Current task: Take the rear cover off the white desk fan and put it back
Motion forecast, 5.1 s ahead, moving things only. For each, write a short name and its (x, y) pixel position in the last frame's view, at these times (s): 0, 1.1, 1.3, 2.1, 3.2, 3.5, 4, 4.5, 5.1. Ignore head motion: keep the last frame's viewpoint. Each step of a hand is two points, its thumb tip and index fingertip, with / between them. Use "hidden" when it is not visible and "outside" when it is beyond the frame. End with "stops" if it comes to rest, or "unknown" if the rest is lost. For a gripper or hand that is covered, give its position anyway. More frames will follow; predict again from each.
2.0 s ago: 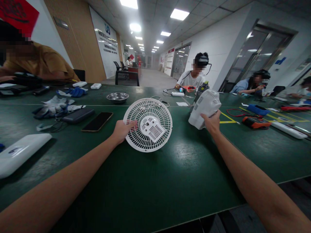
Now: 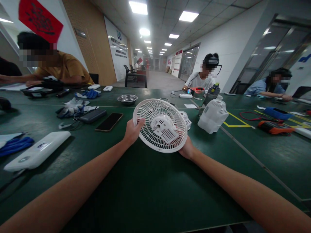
white desk fan with round grille: (160, 126) (157, 138) (157, 138) (156, 141) (155, 148) (155, 150) (155, 150) (159, 145) (161, 146)
small white domed rear cover: (185, 120) (182, 121) (182, 119) (165, 124) (165, 128) stops
left hand: (145, 118)/(145, 120) (146, 125)/(149, 125) (147, 125)/(150, 125) (149, 123)/(148, 116) unknown
right hand: (175, 128)/(168, 127) (183, 127)/(188, 114) (183, 125)/(190, 116) (170, 136)/(174, 115) (168, 140)/(171, 116) (168, 141)/(170, 116) (167, 141)/(170, 116) (169, 142)/(171, 117) (171, 143)/(169, 119)

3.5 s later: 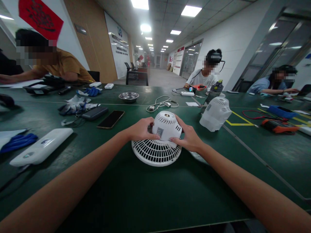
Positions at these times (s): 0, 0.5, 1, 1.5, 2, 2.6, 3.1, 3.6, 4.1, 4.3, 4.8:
white desk fan with round grille: (156, 148) (157, 147) (161, 143) (163, 143) (163, 143) (162, 136) (167, 122) (165, 129) (158, 124) stops
small white domed rear cover: (167, 126) (166, 126) (166, 125) (166, 126) (167, 126) (172, 121) (178, 123) (185, 122) (190, 120) stops
left hand: (156, 128)/(158, 122) (158, 131)/(159, 122) (159, 140)/(163, 111) (162, 141)/(164, 113) (163, 143)/(163, 112) (147, 118)/(147, 116) (149, 116)/(149, 114) (154, 122)/(152, 122) (149, 121)/(146, 121) stops
right hand: (170, 139)/(173, 114) (169, 138)/(173, 113) (171, 140)/(173, 114) (173, 141)/(171, 116) (172, 142)/(171, 116) (175, 133)/(180, 112) (181, 121)/(172, 122) (182, 121)/(182, 114) (190, 124)/(193, 114) (205, 115)/(214, 105) (208, 118)/(227, 112)

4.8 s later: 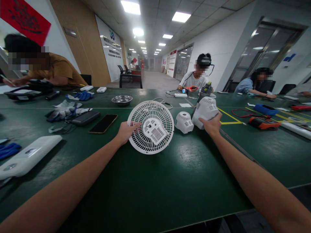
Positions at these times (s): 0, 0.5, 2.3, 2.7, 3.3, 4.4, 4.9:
white desk fan with round grille: (151, 127) (151, 127) (151, 127) (151, 127) (152, 127) (155, 124) (150, 136)
small white domed rear cover: (184, 122) hidden hidden hidden (180, 118) stops
large white plastic housing: (205, 112) (185, 110) (209, 112) (207, 116) stops
left hand: (141, 124)/(139, 124) (141, 123)/(140, 124) (141, 123)/(140, 124) (141, 123)/(140, 124) (141, 123)/(140, 124) (137, 118)/(139, 120) (138, 124)/(141, 125)
right hand: (200, 118)/(216, 112) (182, 116)/(198, 106) (212, 110)/(223, 105) unknown

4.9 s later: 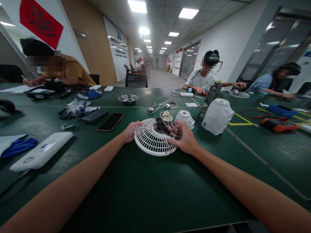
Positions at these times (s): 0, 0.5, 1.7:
small white domed rear cover: (185, 120) (185, 120) (168, 117)
right hand: (168, 138)/(174, 124) (185, 125)/(190, 113) (172, 130)/(183, 113)

